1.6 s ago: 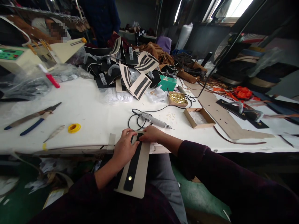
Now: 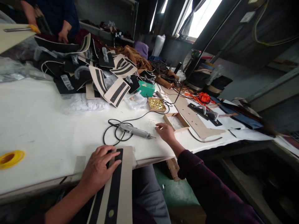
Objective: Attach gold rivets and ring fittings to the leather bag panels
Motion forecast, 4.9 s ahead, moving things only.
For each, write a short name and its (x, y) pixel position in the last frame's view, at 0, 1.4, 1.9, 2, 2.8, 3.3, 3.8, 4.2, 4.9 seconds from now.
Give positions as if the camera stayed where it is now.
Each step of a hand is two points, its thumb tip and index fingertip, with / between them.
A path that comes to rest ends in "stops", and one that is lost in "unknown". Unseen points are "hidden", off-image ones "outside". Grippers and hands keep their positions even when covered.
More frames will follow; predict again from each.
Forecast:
black and beige leather bag panel with handle: (114, 189) (113, 193) (111, 194) (114, 194) (117, 183) (112, 192) stops
right hand: (157, 127)/(156, 126) (130, 145)/(131, 148) (119, 155)/(118, 158) (120, 155)/(119, 158) (122, 154)/(121, 155) (120, 155)/(120, 156) stops

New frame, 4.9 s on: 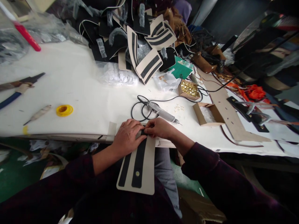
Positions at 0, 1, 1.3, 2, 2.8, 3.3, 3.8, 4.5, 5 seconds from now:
black and beige leather bag panel with handle: (138, 161) (138, 160) (138, 160) (138, 160) (138, 160) (138, 160) (137, 161) (140, 150) (142, 148)
gray corded electric screwdriver: (162, 113) (162, 113) (161, 112) (174, 103) (166, 108) (163, 112) (161, 111) (153, 111) (159, 103)
right hand: (145, 132)/(147, 131) (152, 122)/(154, 123) (160, 117)/(162, 110) (153, 105)/(156, 108) (144, 111)/(148, 115) (141, 118)/(147, 123) (139, 121)/(146, 123) (135, 127)/(145, 123) (161, 107)/(163, 103)

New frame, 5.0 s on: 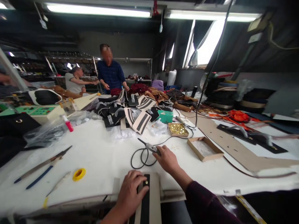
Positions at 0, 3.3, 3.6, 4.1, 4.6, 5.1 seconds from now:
black and beige leather bag panel with handle: (146, 204) (165, 179) (165, 179) (171, 190) (163, 200) (163, 195)
gray corded electric screwdriver: (153, 149) (161, 156) stops
right hand: (155, 151)/(156, 148) (166, 201)/(166, 203) (165, 202)/(165, 199) (190, 186)/(182, 177) (182, 211)/(178, 199) (168, 188)/(165, 179)

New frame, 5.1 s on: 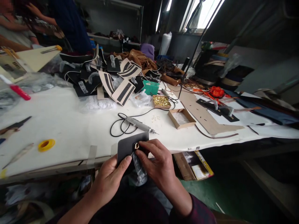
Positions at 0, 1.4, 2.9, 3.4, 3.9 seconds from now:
black and beige leather bag panel with handle: (133, 157) (136, 168) (239, 82) hidden hidden
left hand: (130, 156)/(134, 150) (134, 161)/(139, 160) (121, 143)/(122, 149) unknown
right hand: (139, 151)/(138, 144) (139, 160)/(137, 158) (202, 101)/(198, 101) (74, 171)/(74, 158) (69, 137)/(73, 131)

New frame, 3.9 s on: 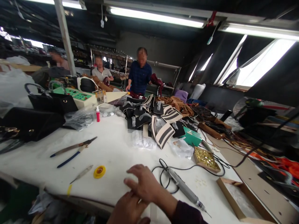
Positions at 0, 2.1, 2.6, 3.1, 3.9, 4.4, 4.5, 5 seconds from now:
white translucent wrapping bag: hidden (134, 140) (140, 142) (126, 170) (126, 161) (131, 136) (129, 137) (127, 154)
bunch of gold ring fittings: hidden hidden hidden hidden (122, 169) (100, 172) stops
right hand: (126, 180)/(127, 171) (138, 140)/(137, 138) (146, 140)/(144, 140) (131, 187)/(128, 190) (129, 151)/(127, 153) (134, 126)/(132, 125) (131, 129)/(129, 128) (131, 174)/(122, 165)

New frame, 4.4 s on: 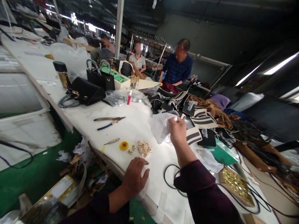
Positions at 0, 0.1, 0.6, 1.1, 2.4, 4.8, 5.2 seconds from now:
white translucent wrapping bag: (161, 127) (160, 127) (150, 142) (146, 143) (165, 127) hidden hidden
left hand: (147, 169)/(149, 165) (147, 169)/(149, 166) (148, 173)/(149, 176) (150, 179)/(149, 183) (148, 173)/(149, 171) unknown
right hand: (168, 118)/(165, 117) (165, 120)/(162, 118) (151, 160)/(143, 149) (143, 158)/(140, 157) (178, 124)/(177, 125) (117, 205)/(111, 200) (133, 158)/(147, 140)

